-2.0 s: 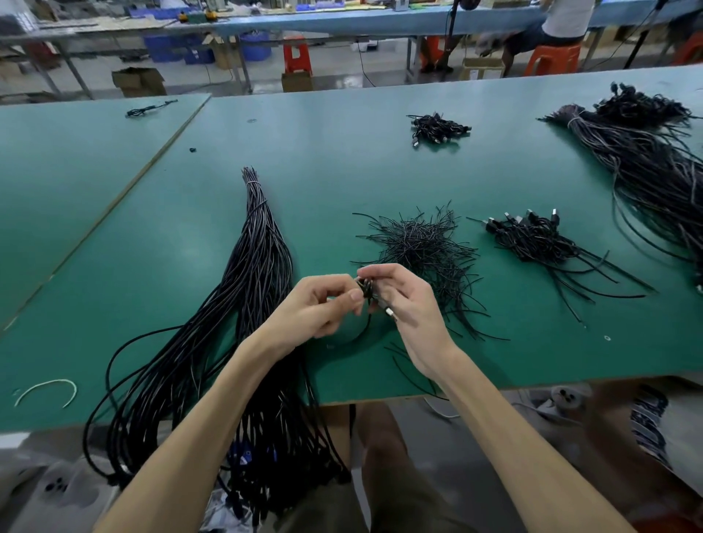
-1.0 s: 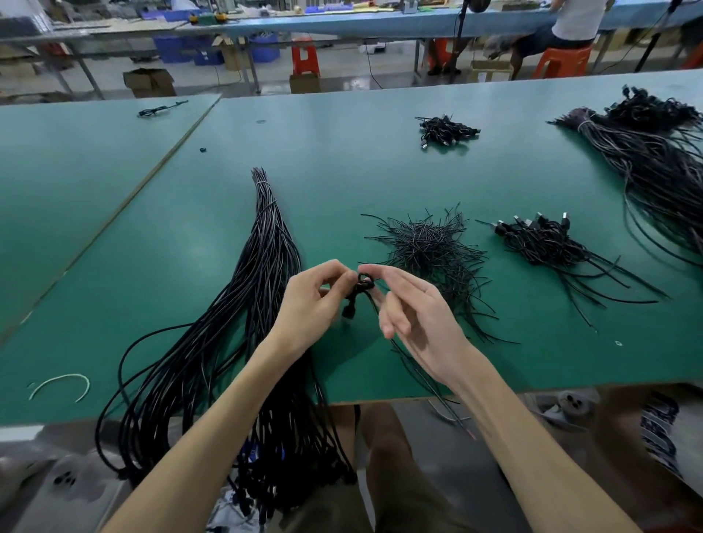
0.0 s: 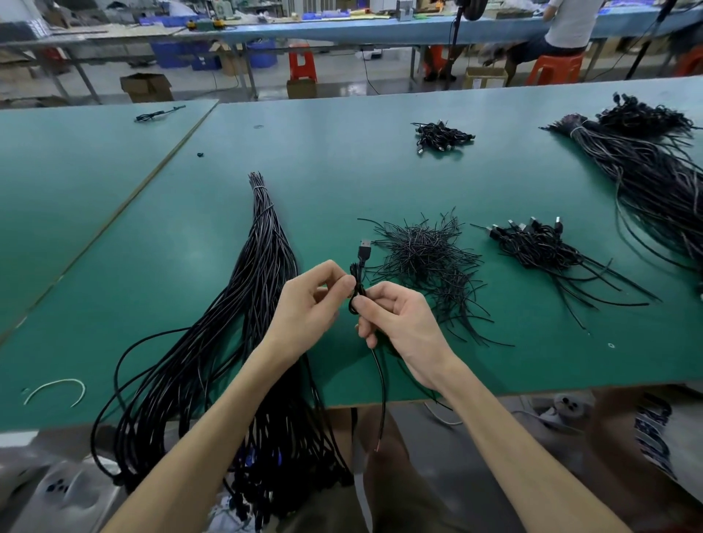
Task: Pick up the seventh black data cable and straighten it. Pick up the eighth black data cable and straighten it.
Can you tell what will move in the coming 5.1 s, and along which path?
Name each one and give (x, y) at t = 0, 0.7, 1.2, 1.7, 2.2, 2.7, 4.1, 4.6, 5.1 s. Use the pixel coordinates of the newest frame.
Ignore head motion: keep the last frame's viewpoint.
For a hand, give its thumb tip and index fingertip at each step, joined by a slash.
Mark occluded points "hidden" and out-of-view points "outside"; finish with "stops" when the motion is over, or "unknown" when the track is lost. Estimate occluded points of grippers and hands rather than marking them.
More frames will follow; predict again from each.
black USB data cable: (357, 288) (358, 290) (347, 303) (354, 290) (345, 220) (492, 247) (517, 241) stops
left hand: (350, 278)/(340, 297) (355, 288)/(364, 287) (358, 308)/(357, 304) (356, 287)/(363, 286) (340, 208)/(350, 219) (498, 237)/(483, 250) (299, 266)/(273, 256) (283, 253)/(276, 263) (310, 268)/(297, 286)
right hand: (355, 301)/(359, 307) (359, 303)/(349, 292) (350, 313)/(344, 328) (352, 299)/(358, 311) (371, 287)/(357, 293) (375, 294)/(361, 296) (367, 291)/(354, 296) stops

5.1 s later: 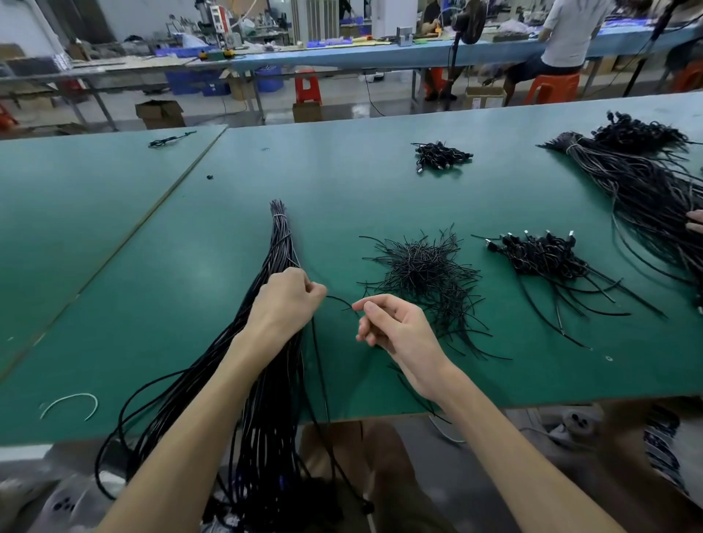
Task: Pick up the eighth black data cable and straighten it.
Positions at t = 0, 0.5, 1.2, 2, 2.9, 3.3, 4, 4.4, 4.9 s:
black USB data cable: (314, 324) (333, 328) (350, 340) (356, 323) (398, 316) (400, 323) (325, 297) (291, 306) (354, 315)
left hand: (313, 285)/(300, 302) (330, 288)/(336, 298) (274, 295)/(273, 251) (274, 264)/(271, 252) (384, 375)/(379, 369) (404, 348)/(398, 363) (282, 249)/(283, 263) (232, 254)/(255, 277) (342, 294)/(357, 284)
right hand: (367, 307)/(355, 311) (330, 346)/(336, 309) (345, 338)/(331, 325) (352, 322)/(344, 326) (394, 291)/(386, 302) (384, 288)/(373, 308) (365, 311)/(358, 318) (376, 296)/(370, 306) (370, 302)/(366, 307)

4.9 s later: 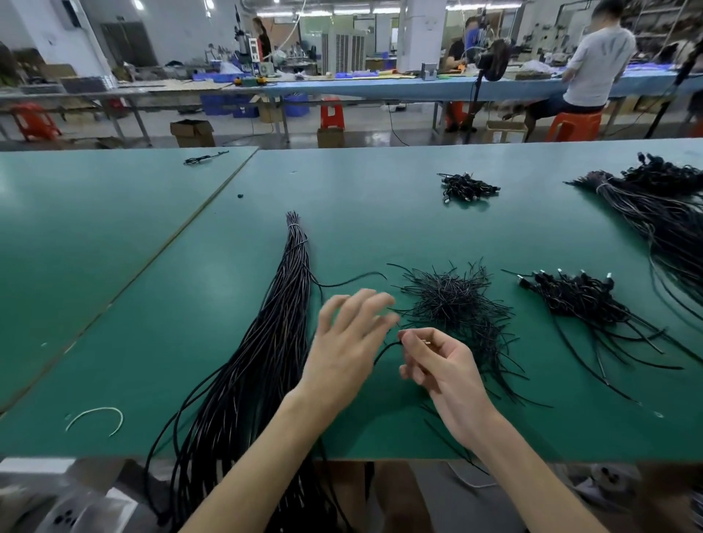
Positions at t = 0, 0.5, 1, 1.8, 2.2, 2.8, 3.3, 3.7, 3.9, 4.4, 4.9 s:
black USB data cable: (387, 347) (403, 338) (386, 324) (349, 350) (343, 350) (351, 340) (352, 360) (375, 354) (374, 351) (362, 333) (342, 338)
left hand: (374, 324)/(390, 315) (406, 346)/(406, 334) (394, 326)/(392, 337) (360, 303)/(381, 299) (361, 294)/(386, 300) (311, 281)/(336, 294) (332, 292)/(313, 340) (373, 360)/(363, 366) (374, 356)/(373, 351) (355, 312)/(374, 309) (318, 296)/(331, 319)
right hand: (406, 336)/(398, 339) (417, 330)/(400, 339) (407, 333)/(390, 318) (343, 403)/(338, 375) (345, 399)/(350, 395) (371, 351)/(381, 388) (369, 358)/(375, 380) (384, 353)/(376, 357) (390, 353)/(386, 339) (378, 355)/(362, 350) (363, 364)/(369, 371)

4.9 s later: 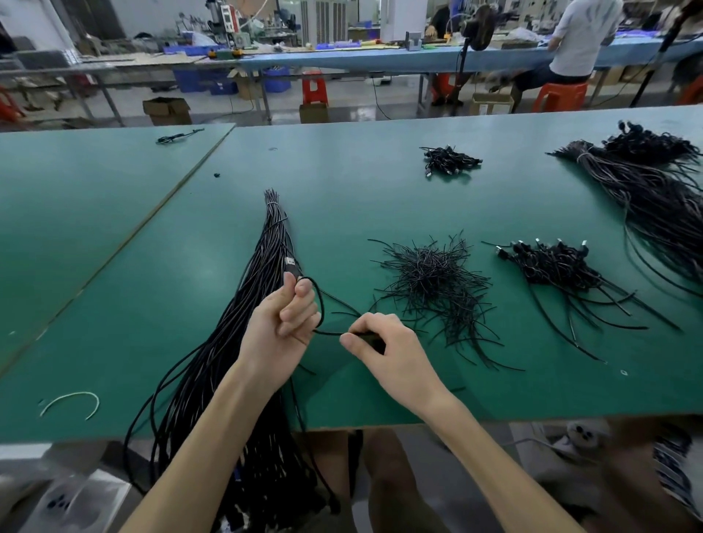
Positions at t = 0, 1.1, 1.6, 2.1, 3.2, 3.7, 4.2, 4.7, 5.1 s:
black USB data cable: (319, 313) (337, 296) (347, 327) (339, 310) (346, 312) (344, 308) (347, 305) (348, 306) (350, 313)
left hand: (293, 272)/(305, 294) (321, 256)/(346, 266) (327, 327)/(324, 340) (328, 293)/(348, 295) (335, 295)/(347, 298) (331, 297)/(343, 298) (330, 296)/(341, 301) (332, 298)/(345, 298) (338, 303)/(348, 307)
right hand: (341, 338)/(348, 344) (342, 336)/(335, 342) (352, 334)/(347, 326) (367, 323)/(361, 313) (365, 321)/(355, 293) (337, 352)/(351, 291) (352, 338)/(357, 288) (358, 333)/(360, 291) (345, 340)/(352, 297)

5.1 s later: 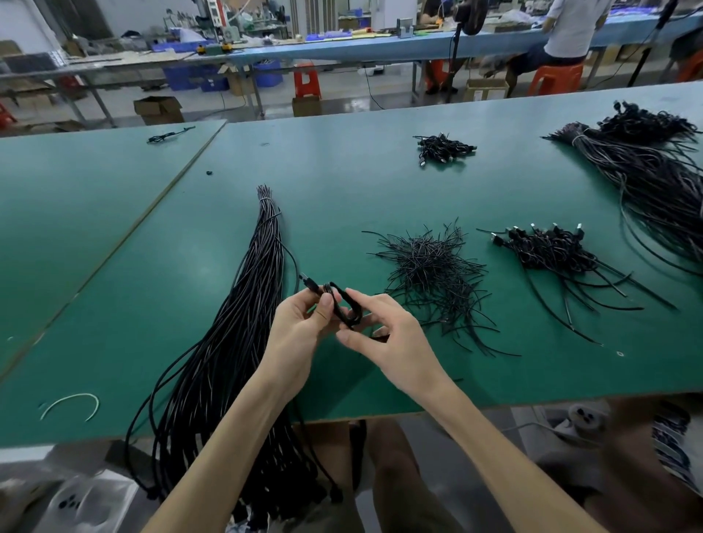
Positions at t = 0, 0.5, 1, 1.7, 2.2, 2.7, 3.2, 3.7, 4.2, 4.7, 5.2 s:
left hand: (332, 295)/(343, 300) (341, 299)/(353, 304) (351, 300)/(354, 287) (342, 302)/(347, 297) (341, 306)/(345, 299) (347, 308)/(346, 299) (342, 306)/(342, 298) (347, 308)/(348, 304) (348, 307)/(347, 311) (353, 314)/(349, 315) (351, 313)/(348, 318)
right hand: (340, 332)/(347, 289) (353, 320)/(359, 293) (356, 318)/(359, 294) (349, 319)/(349, 286) (352, 319)/(349, 285) (353, 320)/(347, 311) (352, 318)/(345, 293) (349, 321)/(349, 320) (353, 319)/(348, 326) (356, 318)/(351, 335) (351, 319)/(341, 334)

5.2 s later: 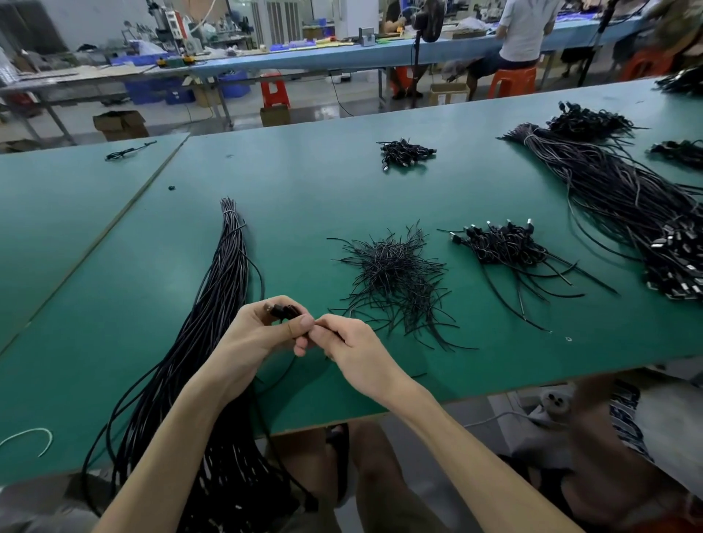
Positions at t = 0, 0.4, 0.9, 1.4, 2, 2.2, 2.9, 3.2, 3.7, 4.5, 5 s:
black USB data cable: (303, 320) (311, 326) (300, 322) (314, 326) (326, 325) (324, 317) (309, 314) (306, 319) (306, 319) (310, 316) (312, 315)
black twist tie: hidden hidden hidden hidden hidden (325, 295) (310, 313) (311, 325) (314, 324) stops
left hand: (311, 321)/(310, 326) (314, 313)/(306, 316) (388, 284)/(364, 290) (353, 285)/(349, 296) (341, 299)/(336, 301) (326, 322)/(322, 320) (311, 328)/(321, 312) (313, 335)/(317, 295) (317, 338)/(320, 294) (320, 325)/(318, 317) (318, 330)/(318, 322)
right hand: (313, 327)/(304, 343) (314, 323)/(314, 346) (333, 341)/(329, 348) (322, 331)/(322, 344) (316, 317)/(315, 340) (318, 314)/(317, 337) (318, 321)/(311, 336) (313, 324)/(308, 342) (315, 324)/(310, 343) (320, 322)/(316, 339) (321, 319)/(317, 338)

